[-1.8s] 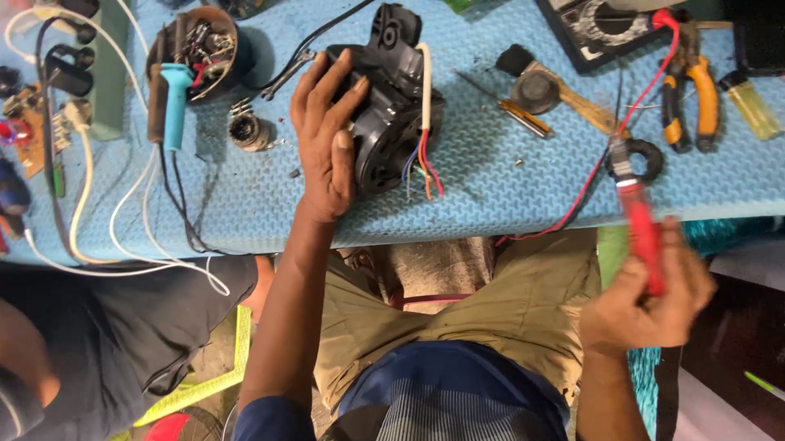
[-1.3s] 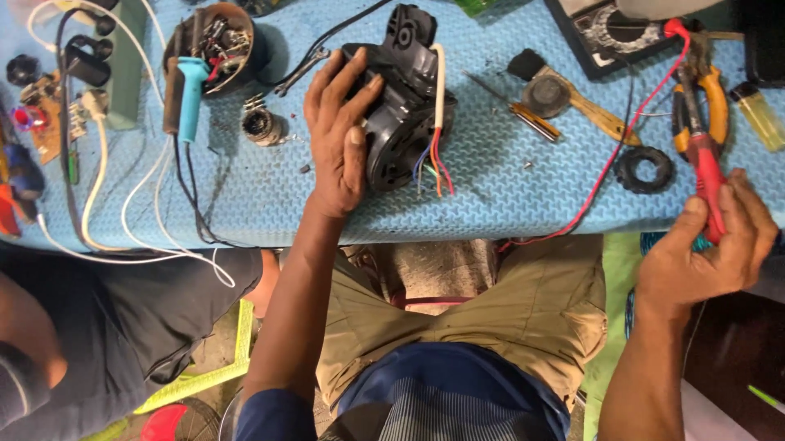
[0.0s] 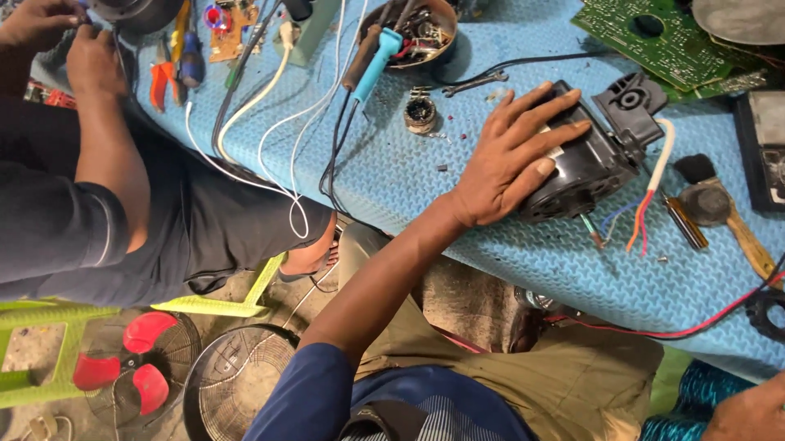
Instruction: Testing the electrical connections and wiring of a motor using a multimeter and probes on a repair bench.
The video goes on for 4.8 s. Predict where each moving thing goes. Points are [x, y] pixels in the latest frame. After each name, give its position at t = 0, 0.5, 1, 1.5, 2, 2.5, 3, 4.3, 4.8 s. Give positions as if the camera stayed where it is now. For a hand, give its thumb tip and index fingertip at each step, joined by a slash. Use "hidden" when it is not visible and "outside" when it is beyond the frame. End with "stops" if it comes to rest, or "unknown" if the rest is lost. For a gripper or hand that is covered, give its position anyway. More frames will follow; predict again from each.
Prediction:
black electric fan motor with wires: [579, 157] [575, 156] [583, 151] [586, 161] [581, 168] [571, 165] [566, 160] [535, 177] [531, 178]
red multimeter probe with lead: [556, 318] [556, 318] [555, 318] [531, 321] [525, 338] [587, 437] [572, 419] hidden hidden
left hand: [547, 163]/[581, 126] [555, 164]/[589, 127] [559, 163]/[591, 122] [553, 166]/[582, 136] [592, 167]/[597, 121] [565, 166]/[590, 113] [591, 143]/[607, 104] [547, 170]/[575, 67] [539, 170]/[591, 46]

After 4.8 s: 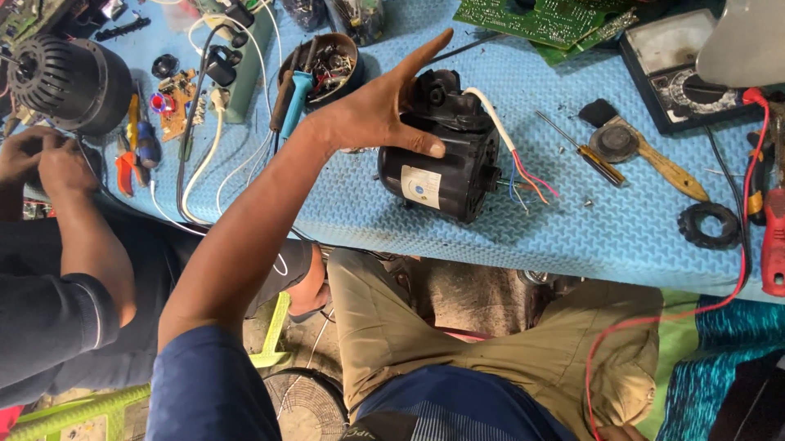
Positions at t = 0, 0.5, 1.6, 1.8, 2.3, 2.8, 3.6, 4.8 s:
black electric fan motor with wires: [439, 159] [444, 158] [458, 163] stops
red multimeter probe with lead: hidden hidden [525, 198] [514, 188] [515, 177] [508, 184] [512, 178] [499, 188]
left hand: [441, 151]/[449, 33] [465, 151]/[442, 30] [469, 155]/[445, 37] [468, 156]/[444, 38] [467, 158]/[443, 39] [470, 157]/[448, 41] [469, 156]/[455, 51] [468, 157]/[457, 55]

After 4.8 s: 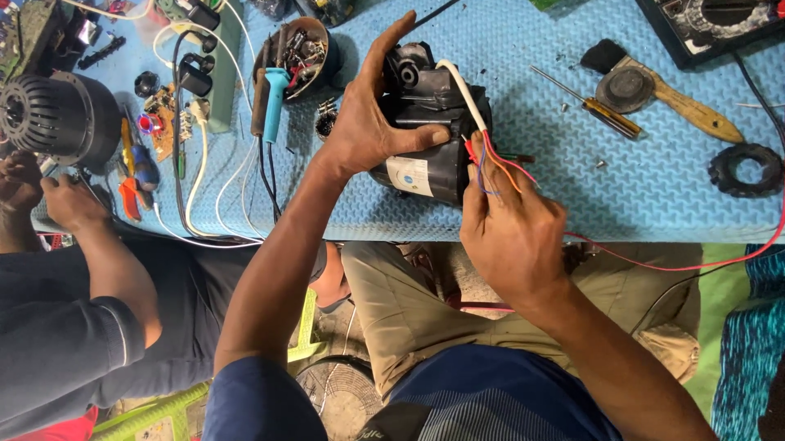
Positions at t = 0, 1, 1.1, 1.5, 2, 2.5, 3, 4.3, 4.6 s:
black electric fan motor with wires: [432, 137] [434, 137] [433, 138] [434, 139] [432, 142] [421, 141] [415, 141] [429, 140] [431, 139]
red multimeter probe with lead: [480, 164] [482, 161] [481, 164] [494, 160] [485, 197] [478, 167] [463, 182] [511, 153] [504, 143]
left hand: [442, 135]/[410, 21] [443, 133]/[417, 27] [445, 133]/[417, 26] [443, 135]/[418, 29] [446, 136]/[412, 31] [440, 144]/[387, 33] [440, 146]/[378, 33] [445, 136]/[370, 36] [444, 135]/[369, 36]
right hand: [475, 172]/[478, 138] [478, 165]/[478, 139] [475, 167]/[484, 137] [498, 170]/[492, 147] [446, 197]/[475, 162] [451, 154]/[470, 143] [454, 156]/[465, 147] [491, 164]/[507, 126] [533, 157]/[488, 124]

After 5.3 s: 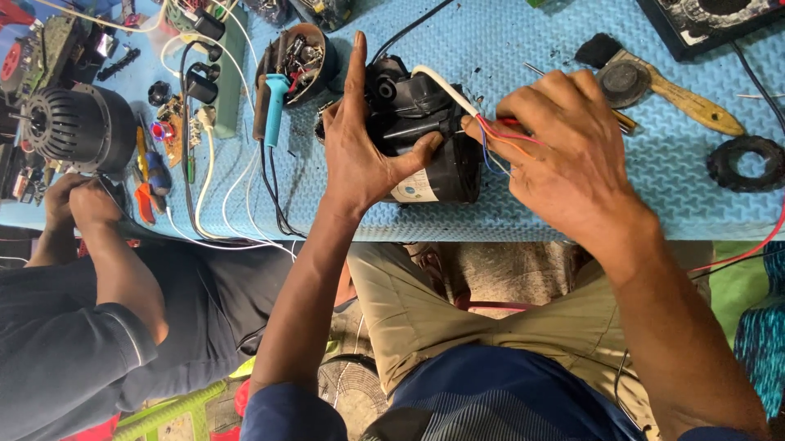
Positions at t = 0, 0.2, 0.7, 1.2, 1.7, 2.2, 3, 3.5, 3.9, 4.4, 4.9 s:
red multimeter probe with lead: [505, 123] [501, 117] [484, 157] [523, 195] [500, 152] [488, 133] [476, 160] [477, 166] [507, 136] [490, 116] [494, 112]
left hand: [434, 139]/[355, 42] [434, 138]/[357, 42] [435, 139]/[355, 47] [434, 128]/[357, 40] [435, 132]/[358, 42] [435, 135]/[355, 46] [435, 137]/[362, 49] stops
right hand: [488, 116]/[475, 129] [472, 120]/[500, 117] [490, 149]/[474, 134] [510, 177]/[503, 165] [506, 146]/[497, 133] [532, 130]/[475, 126] [473, 152]/[466, 148] [472, 157]/[471, 139] [467, 129]/[472, 109] [457, 131]/[447, 104] [458, 132]/[449, 105]

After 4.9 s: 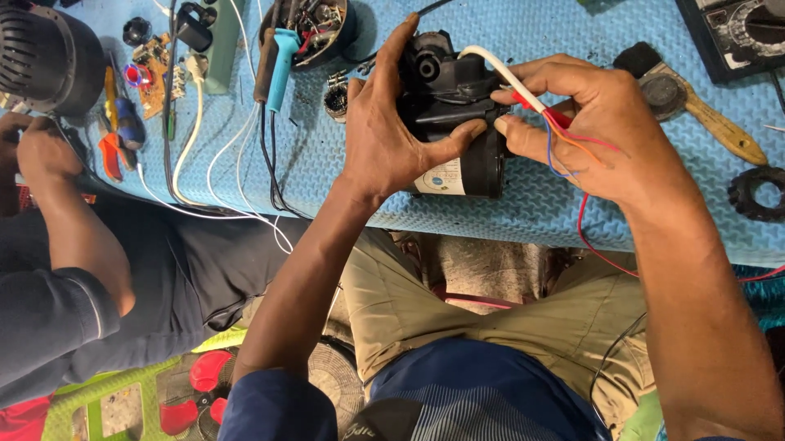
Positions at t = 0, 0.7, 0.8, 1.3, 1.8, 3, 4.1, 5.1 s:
red multimeter probe with lead: [545, 111] [531, 193] [504, 218] [613, 172] [517, 233] [475, 160] [479, 169] [490, 153]
left hand: [477, 126]/[412, 21] [471, 128]/[409, 18] [471, 127]/[409, 17] [469, 123]/[409, 20] [468, 130]/[399, 18] [467, 115]/[393, 21] [466, 121]/[360, 25] [450, 121]/[374, 37]
right hand: [501, 126]/[496, 96] [535, 202]/[539, 158] [504, 223]/[518, 180] [605, 191]/[590, 171] [533, 242]/[510, 222] [474, 175]/[469, 145] [468, 169]/[469, 166] [493, 171]/[471, 138]

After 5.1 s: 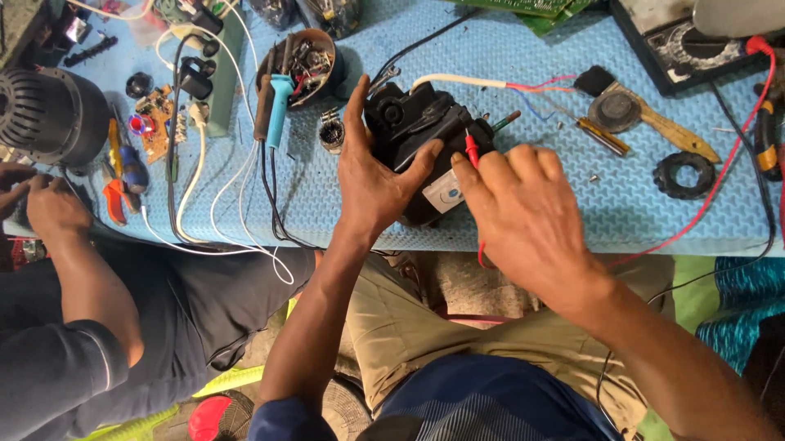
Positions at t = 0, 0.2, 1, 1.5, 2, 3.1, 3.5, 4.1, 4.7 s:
black electric fan motor with wires: [429, 152] [430, 152] [439, 148] [451, 142] stops
red multimeter probe with lead: [475, 167] [476, 171] [538, 134] [534, 144] [531, 117] [524, 135] [516, 162] [513, 166] [500, 175]
left hand: [436, 142]/[364, 75] [443, 136]/[366, 70] [459, 127]/[384, 43] [463, 132]/[418, 40] [459, 134]/[419, 45] [462, 136]/[422, 49] [462, 136]/[423, 50] [462, 136]/[416, 47] [464, 136]/[391, 34]
right hand: [478, 183]/[457, 155] [479, 184]/[458, 163] [542, 134]/[522, 125] [535, 139]/[520, 128] [533, 111]/[520, 118] [514, 146]/[518, 142] [509, 162]/[512, 148] [506, 167]/[509, 160] [487, 180]/[499, 160]

